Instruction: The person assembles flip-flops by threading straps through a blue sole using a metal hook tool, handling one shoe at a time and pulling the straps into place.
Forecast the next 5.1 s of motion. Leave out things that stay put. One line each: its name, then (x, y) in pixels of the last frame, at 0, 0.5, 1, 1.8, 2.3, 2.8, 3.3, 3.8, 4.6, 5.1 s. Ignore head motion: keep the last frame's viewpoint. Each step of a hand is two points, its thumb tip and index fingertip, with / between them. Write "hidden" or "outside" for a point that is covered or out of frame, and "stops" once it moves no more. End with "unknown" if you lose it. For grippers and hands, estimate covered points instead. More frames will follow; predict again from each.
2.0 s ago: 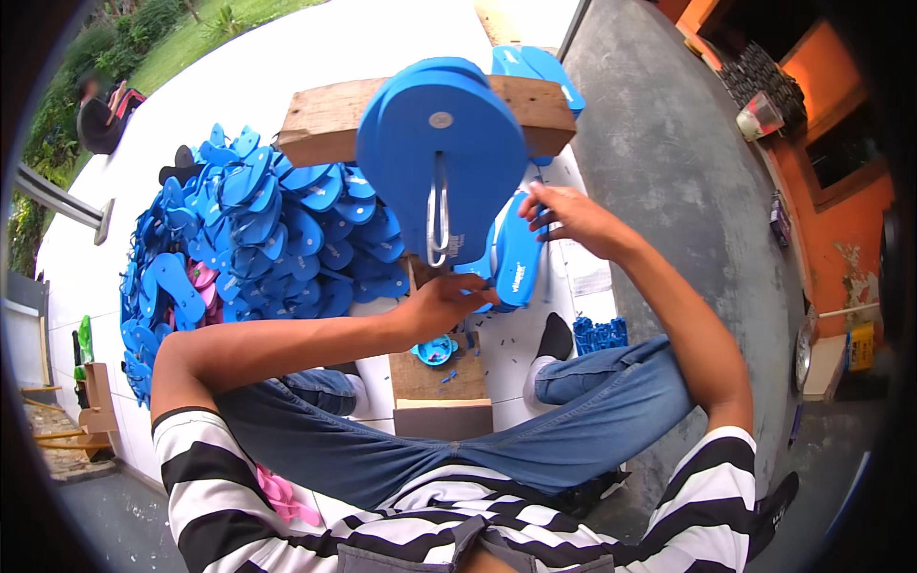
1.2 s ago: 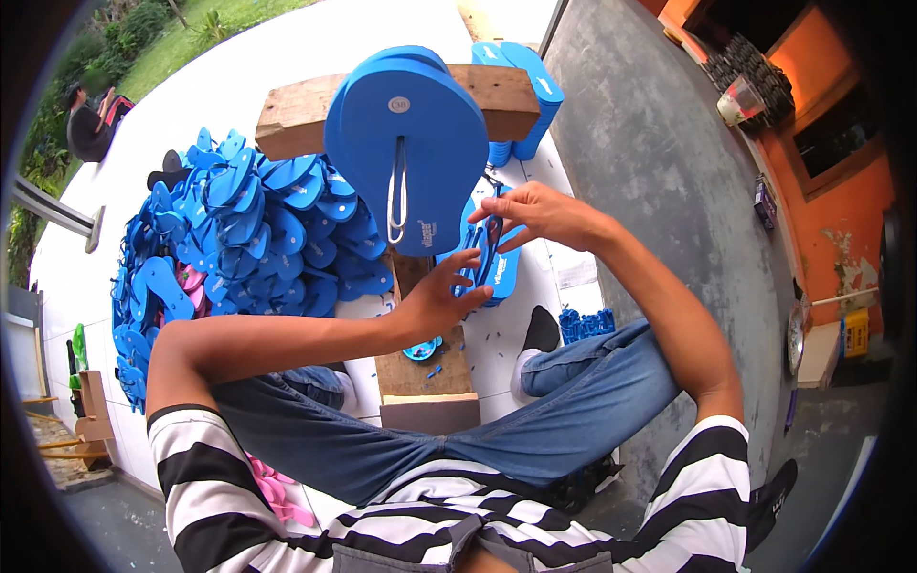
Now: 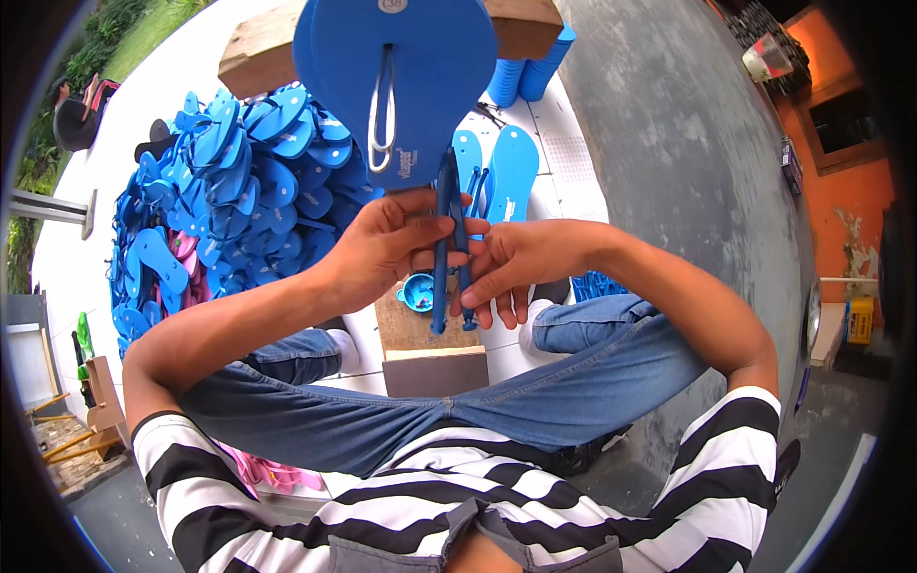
blue flip-flop sole: (397, 79) (397, 79) (397, 79) (397, 79) (410, 77) (408, 75) (401, 86) (463, 46) (410, 93) (427, 143)
dark blue flip-flop strap: (450, 236) (447, 240) (457, 238) (434, 189) (453, 166) (441, 176) hidden hidden (424, 131) (418, 239)
left hand: (447, 216)/(469, 202) (440, 210)/(463, 200) (451, 230)/(473, 226) (280, 50)/outside (336, 31)/outside (332, 51)/outside (364, 37)/outside (433, 44)/outside (403, 79)/(376, 20) (403, 121)/(394, 87)
right hand: (467, 300)/(464, 312) (461, 286)/(462, 315) (475, 160)/(458, 186) (453, 193)/(439, 163) (458, 184)/(451, 160) (448, 195)/(451, 185) (480, 151)/(452, 123) (492, 157)/(462, 133) (459, 155)/(461, 113) (441, 120)/(435, 101)

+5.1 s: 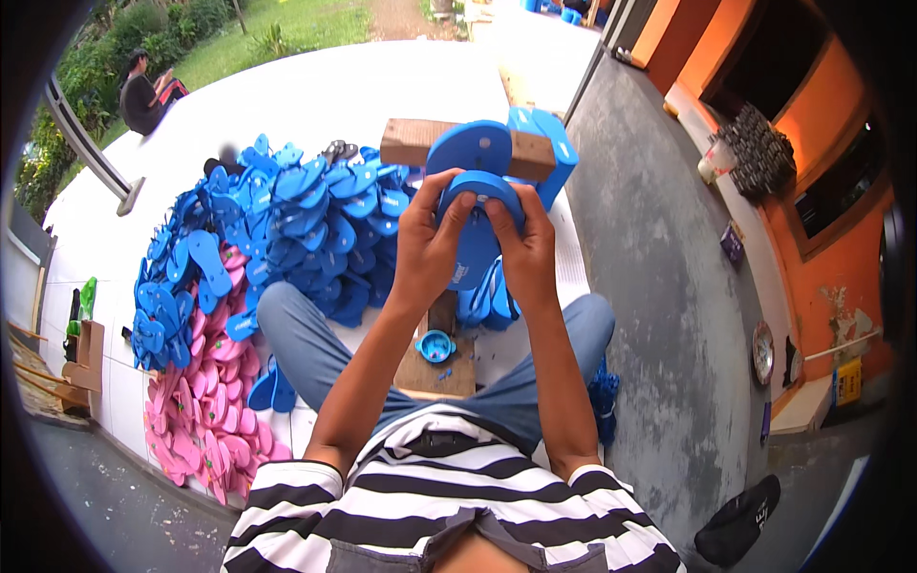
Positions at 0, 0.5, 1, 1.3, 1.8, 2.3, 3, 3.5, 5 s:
blue flip-flop sole: (477, 218) (461, 271) (437, 245) (468, 267) (477, 254) (494, 173) (487, 174) stops
dark blue flip-flop strap: (465, 266) (451, 318) (440, 335) (444, 366) (468, 330) (496, 286) (491, 281) (489, 274) (477, 278)
left hand: (472, 201)/(468, 184) (462, 279)/(449, 252) (425, 263)/(411, 235) (385, 296)/(364, 259) (452, 262)/(454, 233) (465, 186)/(446, 175) (468, 231)/(470, 214) (478, 275)/(468, 254) (454, 288)/(455, 279)
right hand: (490, 204)/(487, 195) (447, 317)/(464, 307) (456, 300)/(415, 318) (538, 274)/(506, 258) (465, 270)/(491, 237) (484, 202)/(535, 157) (481, 303)/(489, 295) (483, 304)/(477, 299) (520, 283)/(519, 273)

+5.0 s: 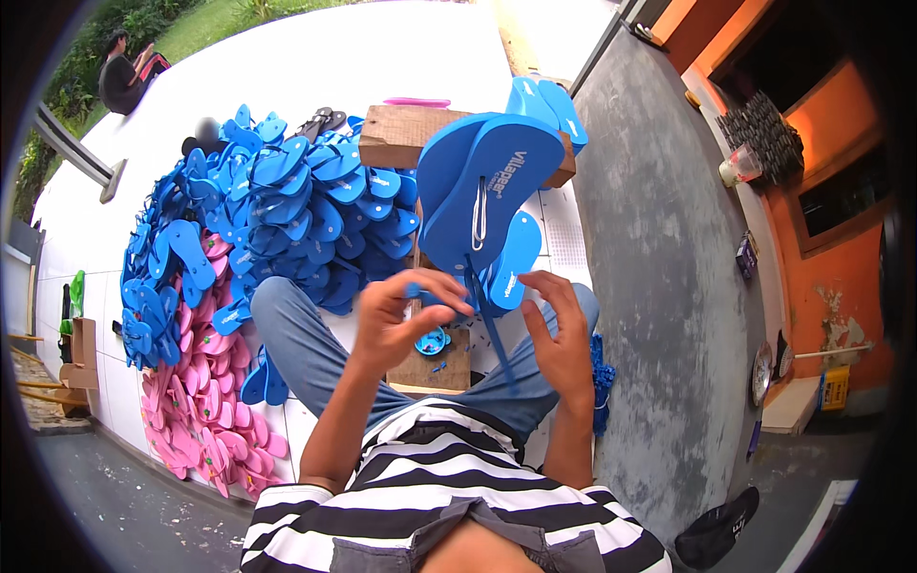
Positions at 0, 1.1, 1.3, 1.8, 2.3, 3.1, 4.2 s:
blue flip-flop sole: (490, 193) (490, 193) (490, 193) (493, 189) (493, 211) (483, 354) (451, 302)
dark blue flip-flop strap: (477, 301) (474, 297) (458, 298) (475, 286) (486, 265) hidden hidden
left hand: (451, 314)/(452, 301) (436, 237)/(438, 239) (442, 173)/(434, 148) (490, 171)/(485, 138) (463, 220)/(452, 176) (480, 330)/(487, 317) (446, 316)/(444, 276)
right hand: (523, 299)/(522, 285) (501, 257)/(488, 246) (490, 251)/(486, 237) (482, 248)/(482, 237) (517, 251)/(540, 232) (464, 351)/(476, 303) (473, 318)/(479, 293)

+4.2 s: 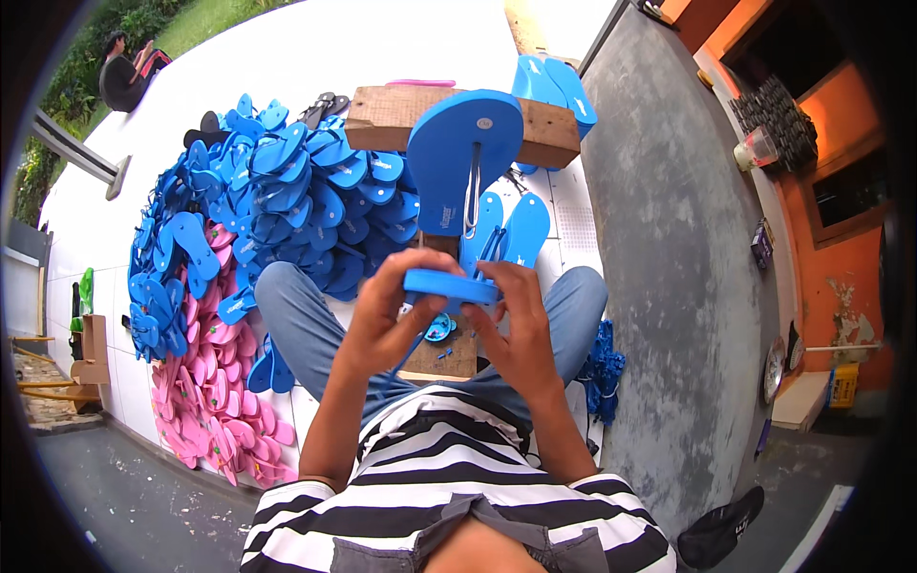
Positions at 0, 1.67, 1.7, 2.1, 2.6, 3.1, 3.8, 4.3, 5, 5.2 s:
blue flip-flop sole: (450, 289) (457, 163) (457, 163) (457, 163) (457, 163) (456, 163) (468, 181) (462, 410) (459, 366) (442, 364)
dark blue flip-flop strap: hidden (425, 275) (425, 275) (440, 269) (452, 252) (445, 247) (468, 239) hidden hidden hidden
left hand: (444, 304)/(441, 262) (409, 207)/(394, 187) (406, 230)/(401, 215) (440, 333)/(452, 326) (482, 292)/(486, 279) (439, 137)/(422, 99) (467, 168)/(452, 141) (461, 427)/(441, 406) (463, 378)/(441, 357) (458, 377)/(428, 344)
right hand: (475, 305)/(481, 279) (467, 218)/(488, 223) (463, 230)/(484, 230) (477, 343)/(474, 338) (498, 248)/(482, 239) (488, 229)/(469, 268) (506, 187)/(501, 148) (475, 419)/(474, 372) (445, 363)/(472, 316) (465, 354)/(461, 324)

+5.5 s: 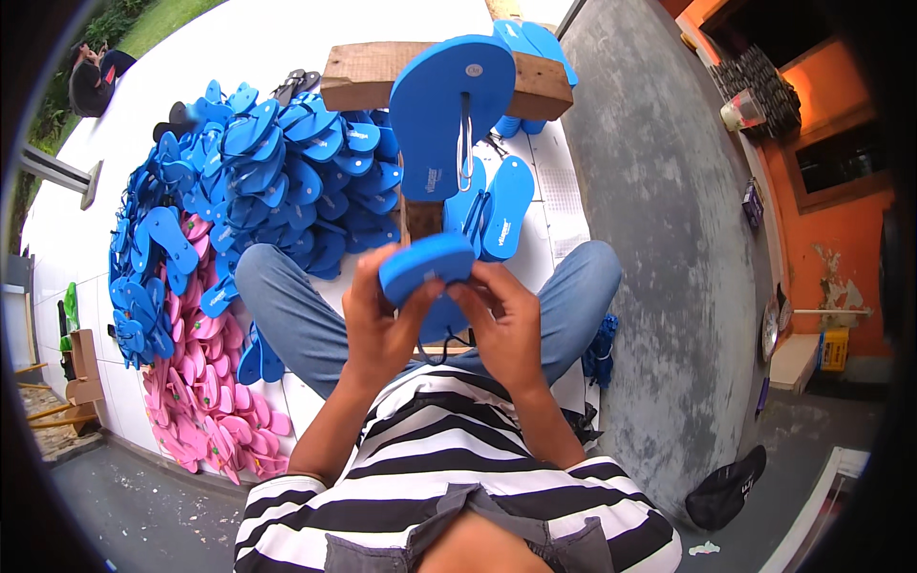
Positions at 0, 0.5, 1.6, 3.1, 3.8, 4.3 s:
blue flip-flop sole: (430, 279) (463, 291) (542, 272) stops
blue flip-flop sole: (446, 115) (446, 115) (446, 115) (469, 111) (461, 192) (441, 254)
dark blue flip-flop strap: (441, 344) (468, 307) (536, 279) stops
dark blue flip-flop strap: (477, 219) (477, 219) (480, 239) (508, 220) (483, 267) (470, 290)
left hand: (437, 286)/(405, 250) (453, 258)/(449, 245) (443, 276)/(442, 256) (485, 107)/(486, 75) (471, 155)/(461, 123) (449, 263)/(438, 228)
right hand: (448, 293)/(456, 258) (482, 290)/(477, 279) (482, 262)/(488, 270) (487, 176)/(482, 206) (501, 169)/(495, 137) (453, 289)/(469, 279)

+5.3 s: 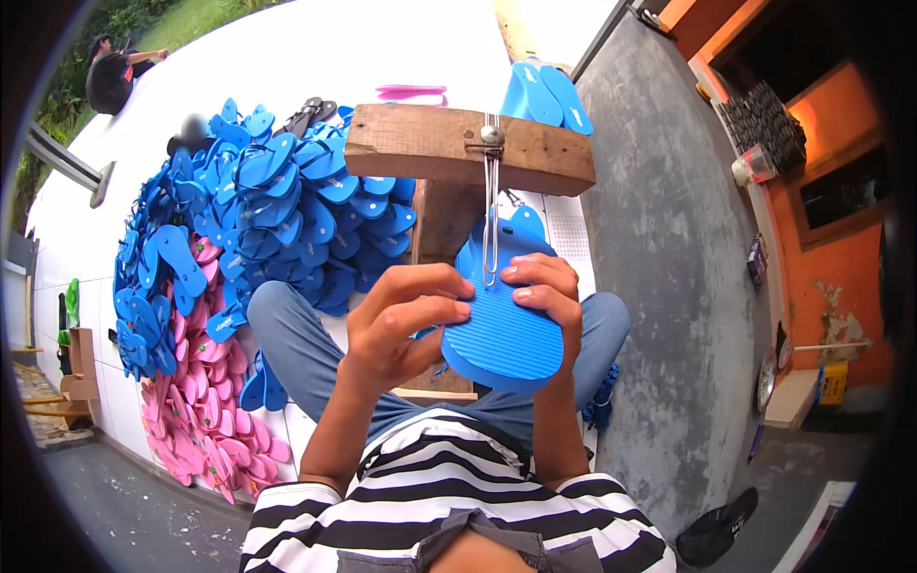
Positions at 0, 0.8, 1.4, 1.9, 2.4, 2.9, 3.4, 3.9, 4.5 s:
blue flip-flop sole: (500, 312) (508, 192) (508, 192) (508, 192) (508, 192) (499, 184) (513, 223) (506, 232) (454, 374)
dark blue flip-flop strap: hidden (464, 308) (477, 314) (439, 305) (471, 325) (485, 320) (480, 267) (493, 367) (454, 390)
left hand: (474, 325)/(460, 303) (449, 264)/(440, 251) (439, 383)/(441, 379) (394, 339)/(385, 315) (463, 328)/(457, 312) (494, 136)/(478, 113) (497, 227)/(488, 204) (523, 183)/(533, 183) (450, 313)/(458, 312)
right hand: (481, 316)/(520, 294) (496, 242)/(544, 230) (492, 350)/(487, 340) (513, 345)/(519, 321) (473, 328)/(478, 308) (510, 276)/(494, 268) (489, 272)/(485, 259) (500, 209)/(505, 146) (467, 347)/(488, 334)

